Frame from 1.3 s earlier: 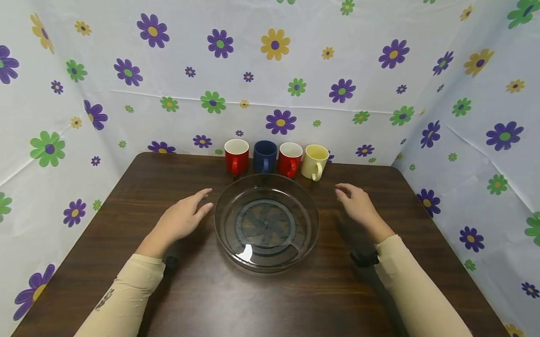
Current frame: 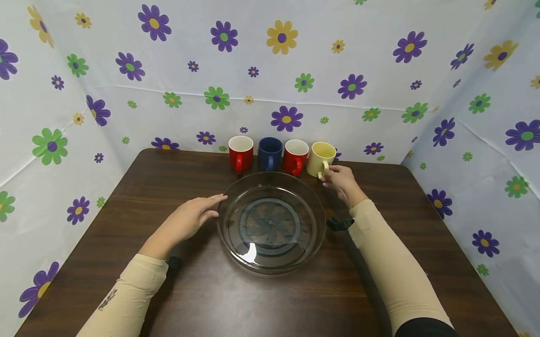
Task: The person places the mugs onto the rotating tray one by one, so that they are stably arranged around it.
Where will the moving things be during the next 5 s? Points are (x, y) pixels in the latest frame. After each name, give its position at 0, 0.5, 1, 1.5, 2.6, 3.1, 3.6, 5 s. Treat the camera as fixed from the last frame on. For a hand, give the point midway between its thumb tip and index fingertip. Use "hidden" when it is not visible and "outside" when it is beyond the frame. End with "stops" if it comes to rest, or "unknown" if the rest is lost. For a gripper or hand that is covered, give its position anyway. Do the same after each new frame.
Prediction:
yellow mug: (321, 159) (321, 159) (321, 159) (322, 159) (329, 155) (319, 150) (298, 153) (270, 177)
right hand: (325, 169) (321, 167) (322, 166) (324, 167) (337, 167) (331, 164) (316, 166) (292, 184)

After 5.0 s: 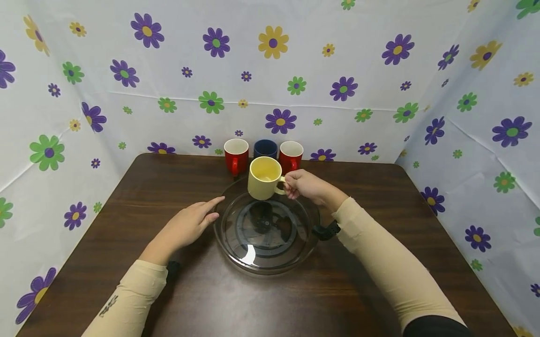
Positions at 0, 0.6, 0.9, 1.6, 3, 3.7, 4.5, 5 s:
right hand: (286, 185) (282, 190) (283, 189) (283, 190) (292, 171) (300, 163) (291, 168) (294, 167)

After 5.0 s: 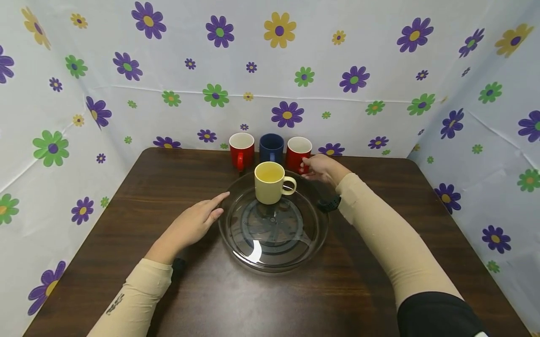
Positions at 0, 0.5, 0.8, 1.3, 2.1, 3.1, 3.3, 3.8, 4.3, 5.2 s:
red mug with white inside: (299, 154) (299, 155) (298, 155) (302, 151) (307, 149) (310, 149) (309, 149) (313, 155) (309, 164) (302, 177)
left hand: (223, 203) (223, 203) (223, 203) (223, 204) (223, 204) (222, 217) (222, 218) (223, 221) (223, 226) (224, 233)
right hand: (301, 163) (303, 163) (304, 163) (308, 160) (315, 158) (320, 159) (320, 160) (327, 167) (325, 177) (316, 188)

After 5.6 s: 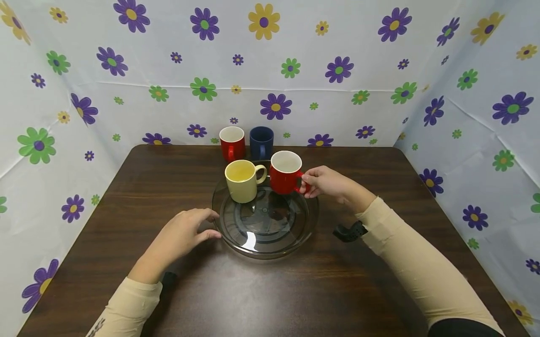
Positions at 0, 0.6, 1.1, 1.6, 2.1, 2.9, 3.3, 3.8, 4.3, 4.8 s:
red mug with white inside: (285, 172) (278, 180) (274, 181) (273, 181) (272, 181) (268, 180) stops
left hand: (217, 229) (217, 234) (218, 233) (219, 233) (219, 234) (223, 239) (225, 240) (219, 233) stops
right hand: (302, 183) (295, 188) (291, 190) (287, 191) (285, 192) (284, 187) stops

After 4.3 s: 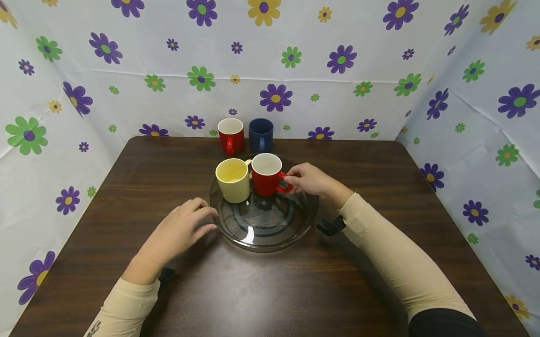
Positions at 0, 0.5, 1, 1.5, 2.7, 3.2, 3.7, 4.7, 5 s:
left hand: (214, 224) (215, 226) (219, 230) (223, 236) stops
right hand: (285, 182) (284, 181) (284, 177) (289, 162) (279, 137) (265, 138) (265, 141) (277, 146) (281, 145)

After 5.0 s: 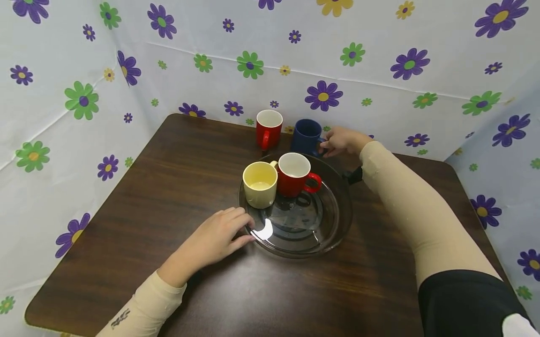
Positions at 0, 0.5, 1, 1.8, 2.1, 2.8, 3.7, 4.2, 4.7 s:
dark blue mug: (306, 138) (317, 136) (334, 129) (351, 135) (349, 135) (347, 141) (347, 149) (348, 155) (341, 168)
left hand: (252, 237) (253, 237) (254, 238) (256, 240) (244, 229) (237, 204) (238, 213) (239, 218) (241, 221)
right hand: (321, 147) (333, 146) (352, 141) (370, 149) (369, 150) (367, 157) (370, 168) (370, 176) (364, 188)

